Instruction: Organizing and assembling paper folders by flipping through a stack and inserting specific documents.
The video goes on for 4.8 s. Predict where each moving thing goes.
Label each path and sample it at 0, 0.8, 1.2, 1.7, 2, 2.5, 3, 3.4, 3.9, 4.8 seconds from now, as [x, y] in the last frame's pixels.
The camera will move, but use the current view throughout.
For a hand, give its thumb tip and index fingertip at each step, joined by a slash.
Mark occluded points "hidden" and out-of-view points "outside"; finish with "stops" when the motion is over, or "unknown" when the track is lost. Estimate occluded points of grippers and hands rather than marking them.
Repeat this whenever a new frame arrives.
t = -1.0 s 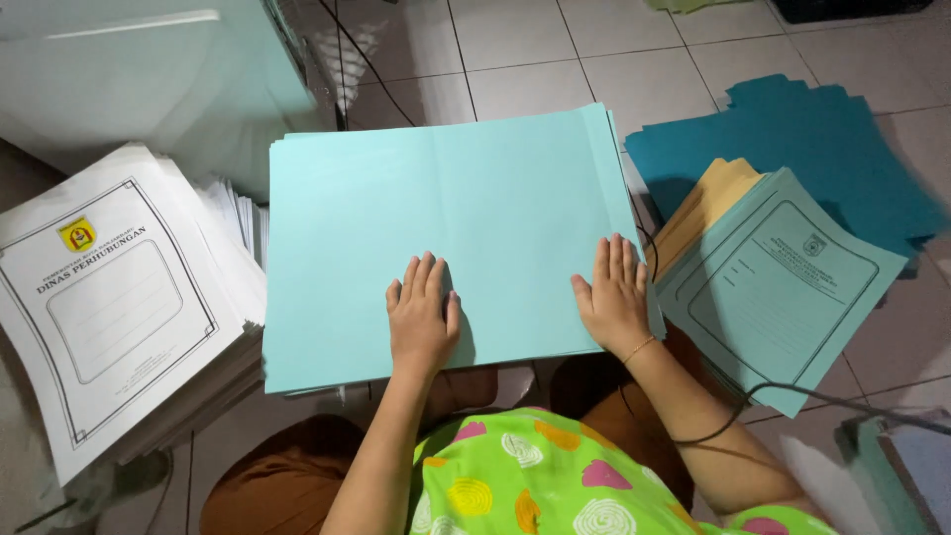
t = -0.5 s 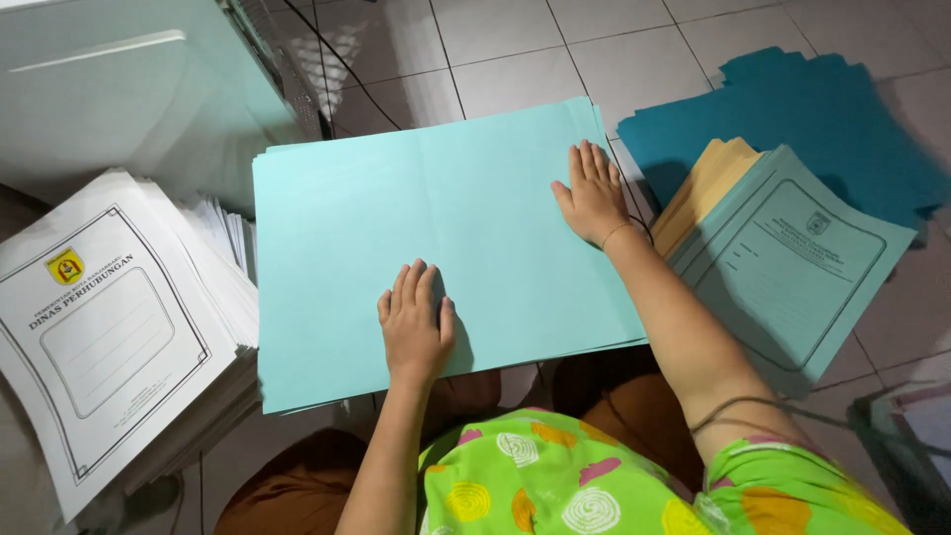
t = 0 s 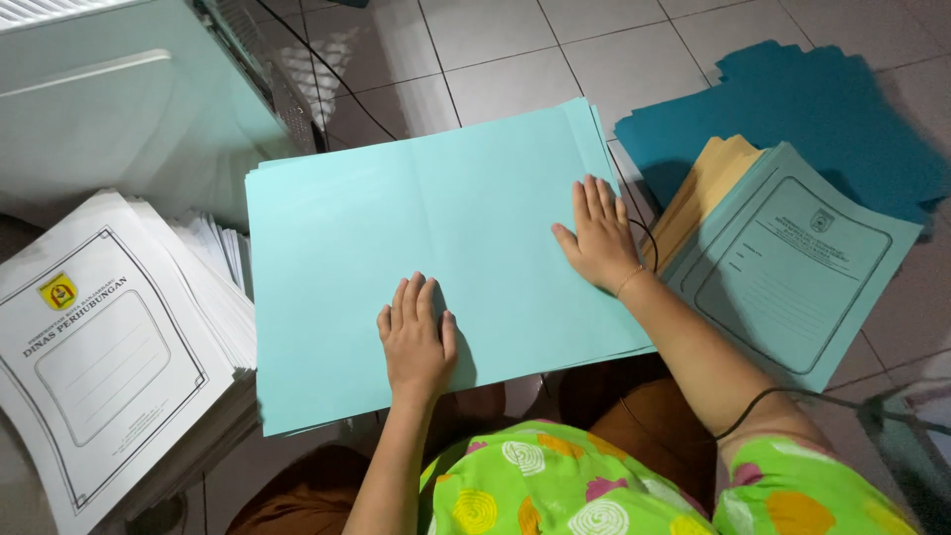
left hand: [447, 315]/[431, 282] [447, 311]/[430, 280] [447, 309]/[430, 279] [447, 309]/[431, 278] [447, 312]/[431, 281] [448, 313]/[431, 281] [447, 312]/[431, 281] [447, 310]/[430, 280] [448, 307]/[431, 278] [490, 331]/[467, 276]
right hand: [553, 225]/[577, 187] [496, 355]/[503, 306] [578, 329]/[597, 286] [511, 365]/[515, 315] [563, 256]/[595, 218] [551, 226]/[574, 186] [540, 168]/[565, 133] [566, 278]/[591, 234] [515, 351]/[527, 302] [586, 277]/[610, 236]

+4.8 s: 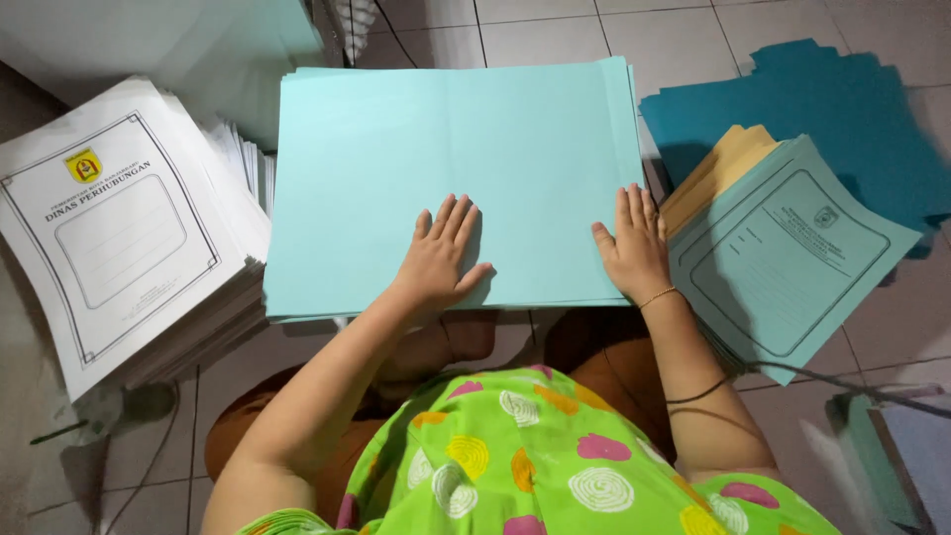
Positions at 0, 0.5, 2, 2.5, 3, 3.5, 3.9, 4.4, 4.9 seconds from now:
left hand: [492, 265]/[478, 212] [488, 133]/[459, 96] [393, 275]/[344, 244] [373, 299]/[328, 268] [501, 283]/[490, 223] [501, 212]/[480, 161] [491, 211]/[492, 165] [499, 239]/[466, 200] [359, 282]/[322, 248]

